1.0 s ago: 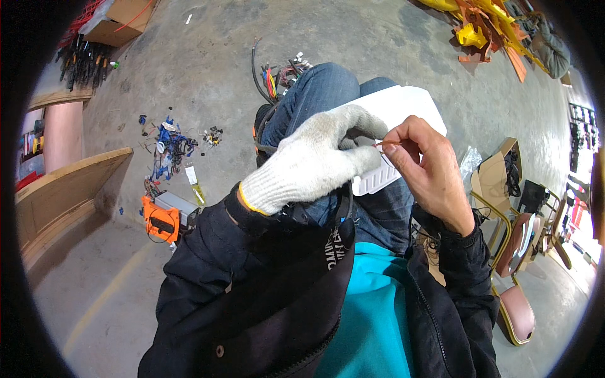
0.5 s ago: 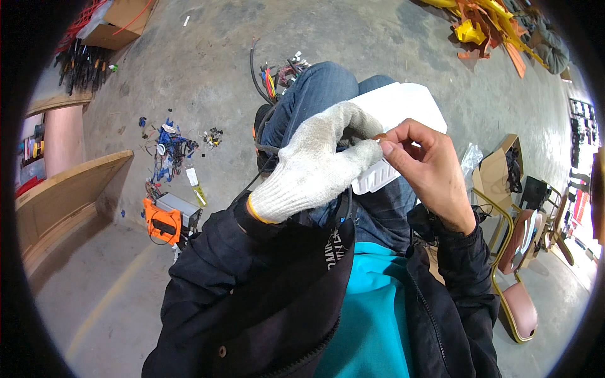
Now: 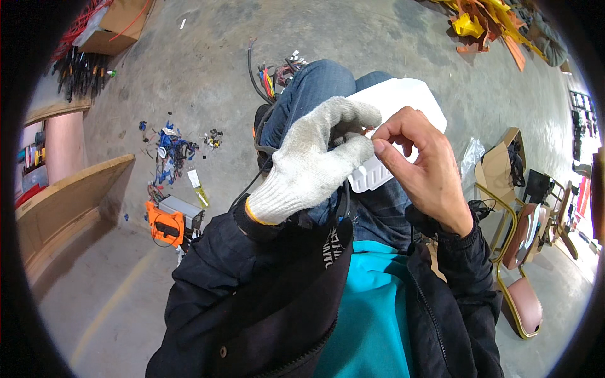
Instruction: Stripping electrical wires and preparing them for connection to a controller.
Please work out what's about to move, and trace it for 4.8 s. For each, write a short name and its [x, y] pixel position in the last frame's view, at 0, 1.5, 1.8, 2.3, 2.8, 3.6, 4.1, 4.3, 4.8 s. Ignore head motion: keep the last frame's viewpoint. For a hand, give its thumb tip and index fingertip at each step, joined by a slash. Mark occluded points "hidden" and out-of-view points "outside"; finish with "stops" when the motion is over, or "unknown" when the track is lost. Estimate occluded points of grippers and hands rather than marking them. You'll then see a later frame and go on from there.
black cable with stripped copper ends: [369, 134] [366, 146] [363, 145] [361, 147] [361, 146] [360, 143] [363, 146] stops
left hand: [372, 143]/[369, 124] [364, 136]/[369, 134] [356, 135]/[363, 136] [354, 135]/[353, 139] [350, 137]/[351, 141] [355, 133]/[354, 138] [354, 137]/[356, 138] [353, 139]/[357, 136] [351, 139]/[352, 128]
right hand: [381, 146]/[385, 143] [370, 148]/[377, 146] [375, 146]/[378, 142] [375, 146]/[379, 143] [370, 143]/[376, 141] [373, 148]/[378, 144] [369, 138]/[374, 141] [366, 135]/[371, 147] [369, 132]/[377, 140]

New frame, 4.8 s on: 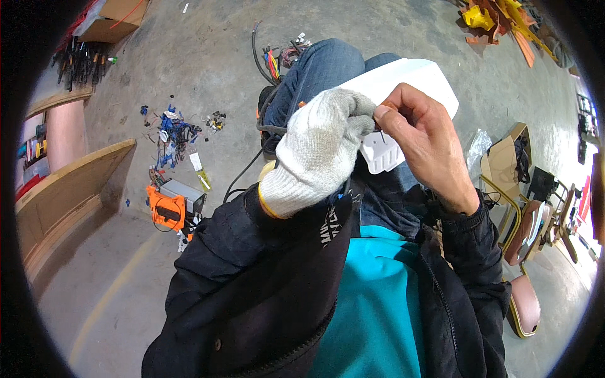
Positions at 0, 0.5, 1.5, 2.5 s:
black cable with stripped copper ends: [375, 125] [371, 123] [369, 111] [368, 120]
right hand: [380, 111]/[388, 120] [375, 112]/[380, 120] [380, 124]/[380, 115] [370, 122]/[368, 129]

